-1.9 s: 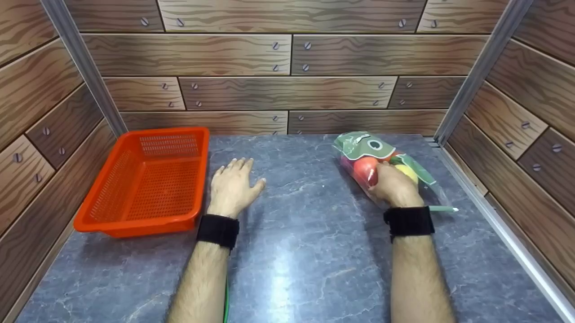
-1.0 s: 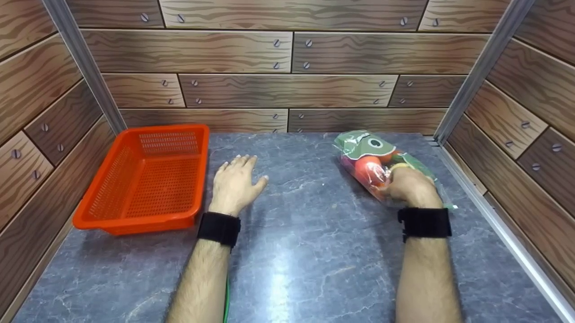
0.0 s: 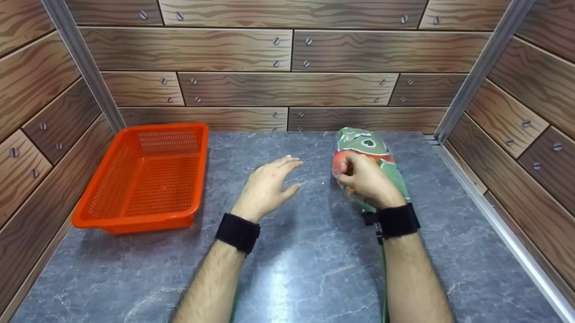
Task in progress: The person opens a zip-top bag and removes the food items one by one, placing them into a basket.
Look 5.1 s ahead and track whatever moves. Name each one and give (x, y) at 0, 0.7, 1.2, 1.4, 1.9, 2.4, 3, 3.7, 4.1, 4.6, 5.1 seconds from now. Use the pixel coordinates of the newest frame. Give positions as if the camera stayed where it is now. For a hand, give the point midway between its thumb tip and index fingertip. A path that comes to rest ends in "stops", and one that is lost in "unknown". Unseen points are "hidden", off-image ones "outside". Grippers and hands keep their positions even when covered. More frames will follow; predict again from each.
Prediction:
clear zip-top bag with green seal: (368, 159) (345, 176) (338, 177) (326, 182) (312, 173) (287, 181) (276, 178) (286, 164) (290, 164) (292, 164) (300, 168)
dark purple eggplant: hidden hidden hidden hidden hidden hidden hidden (314, 157) (316, 159) (326, 152) (316, 157)
yellow peach: hidden hidden hidden hidden hidden (290, 177) (279, 174) (283, 149) (288, 151) (288, 151) (288, 156)
orange carrot with green leaves: hidden hidden hidden hidden hidden (264, 184) (254, 183) (279, 182) (286, 184) (286, 184) (281, 193)
left hand: (309, 178) (324, 196) (315, 182) (305, 174) (292, 165) (265, 152) (253, 150) (258, 148) (279, 148) (269, 147) (313, 154)
right hand: (347, 181) (330, 190) (320, 188) (317, 194) (310, 198) (325, 201) (310, 231) (350, 145) (356, 138) (361, 138) (341, 145)

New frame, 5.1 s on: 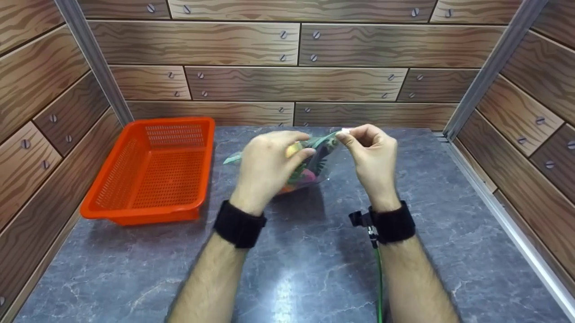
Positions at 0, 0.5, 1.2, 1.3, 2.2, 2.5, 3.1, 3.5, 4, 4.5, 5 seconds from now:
clear zip-top bag with green seal: (305, 163) (288, 163) (305, 166) (304, 163) (304, 157) (305, 156) (298, 153) (297, 162) (300, 166) (301, 169) (312, 171)
dark purple eggplant: (322, 153) (321, 153) (320, 155) (322, 152) (334, 148) (337, 148) (326, 157) (317, 178) (316, 181) (317, 182) (334, 184)
yellow peach: (294, 151) hidden hidden hidden (297, 147) (299, 147) (297, 148) (294, 156) (294, 160) (299, 165) (314, 165)
orange carrot with green leaves: (287, 188) (287, 188) (287, 188) (287, 188) (292, 176) (293, 176) (282, 177) (275, 178) (275, 181) (281, 189) (297, 192)
left hand: (319, 149) (340, 140) (330, 144) (323, 144) (280, 135) (267, 135) (264, 131) (267, 131) (273, 135) (273, 154) (286, 184)
right hand: (348, 140) (342, 141) (351, 141) (356, 139) (373, 135) (376, 135) (360, 154) (335, 156) (331, 151) (339, 137) (349, 132)

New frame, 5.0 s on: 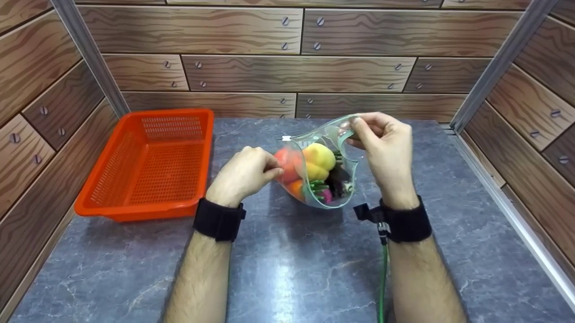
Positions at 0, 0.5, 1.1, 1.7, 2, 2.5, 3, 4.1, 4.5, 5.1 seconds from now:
clear zip-top bag with green seal: (316, 167) (328, 166) (313, 173) (317, 176) (319, 176) (330, 171) (337, 166) (331, 164) stops
dark purple eggplant: (339, 180) (303, 169) (300, 191) (295, 197) (291, 193) (290, 173) (302, 166) (266, 137) (237, 128) (200, 126)
yellow peach: (318, 161) (324, 157) (304, 165) (298, 168) (297, 168) (309, 155) (317, 146) (320, 150) stops
orange carrot with green leaves: (300, 188) hidden hidden hidden hidden hidden hidden (302, 169) stops
left hand: (289, 180) (310, 171) (285, 142) (300, 204) (292, 205) (304, 185) (302, 171) (255, 140) (228, 133) (194, 135)
right hand: (356, 126) (364, 126) (341, 134) (332, 138) (336, 138) (346, 129) (358, 123) (366, 120) stops

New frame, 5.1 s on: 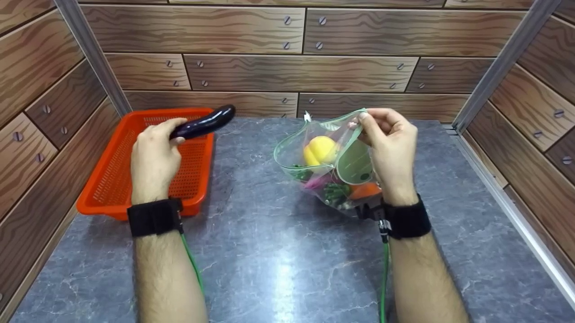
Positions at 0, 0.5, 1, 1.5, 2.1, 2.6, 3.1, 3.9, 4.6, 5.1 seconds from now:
dark purple eggplant: (201, 125) (181, 133) (172, 154) (175, 176) (186, 173) (198, 167) (213, 159) (208, 161) stops
orange plastic basket: (153, 164) (153, 164) (153, 164) (153, 164) (153, 164) (158, 163) (193, 146) (199, 145) stops
left hand: (196, 134) (179, 143) (172, 164) (178, 184) (199, 186) (222, 195) (236, 189) (279, 149) (317, 161) (320, 167)
right hand: (366, 120) (366, 119) (365, 119) (365, 120) (366, 119) (366, 119) (366, 119) (356, 123) (358, 125) (342, 124)

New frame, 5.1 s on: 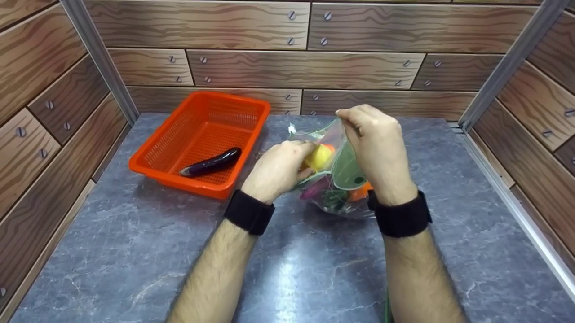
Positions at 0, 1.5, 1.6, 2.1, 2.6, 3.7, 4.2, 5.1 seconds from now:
yellow peach: (318, 158) (315, 158) (314, 157) (300, 147) (264, 131) (237, 126) (226, 148) (220, 169)
left hand: (324, 165) (322, 165) (323, 164) (307, 153) (275, 138) (246, 132) (236, 155) (231, 181)
right hand: (347, 122) (352, 121) (353, 121) (355, 119) stops

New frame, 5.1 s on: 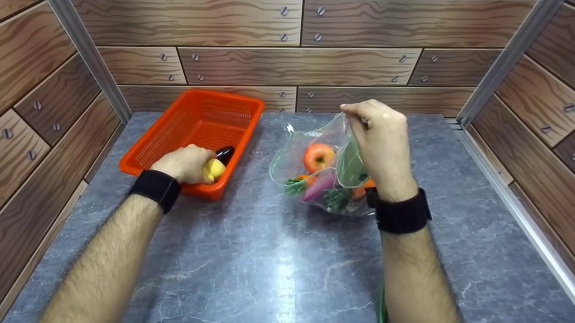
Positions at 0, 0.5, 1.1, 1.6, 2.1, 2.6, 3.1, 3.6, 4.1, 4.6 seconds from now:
orange carrot with green leaves: (303, 180) (302, 181) (302, 180) (303, 180) (304, 180) (304, 179) (307, 180) (310, 184) (310, 178) (299, 163)
left hand: (224, 181) (230, 172) (249, 138) (281, 140) (310, 156) (319, 158) (320, 177) (312, 190) (310, 194) (297, 176)
right hand: (351, 115) (351, 115) (351, 115) (351, 114) (351, 114) (353, 114) (353, 114) (351, 115) (330, 121) (318, 124)

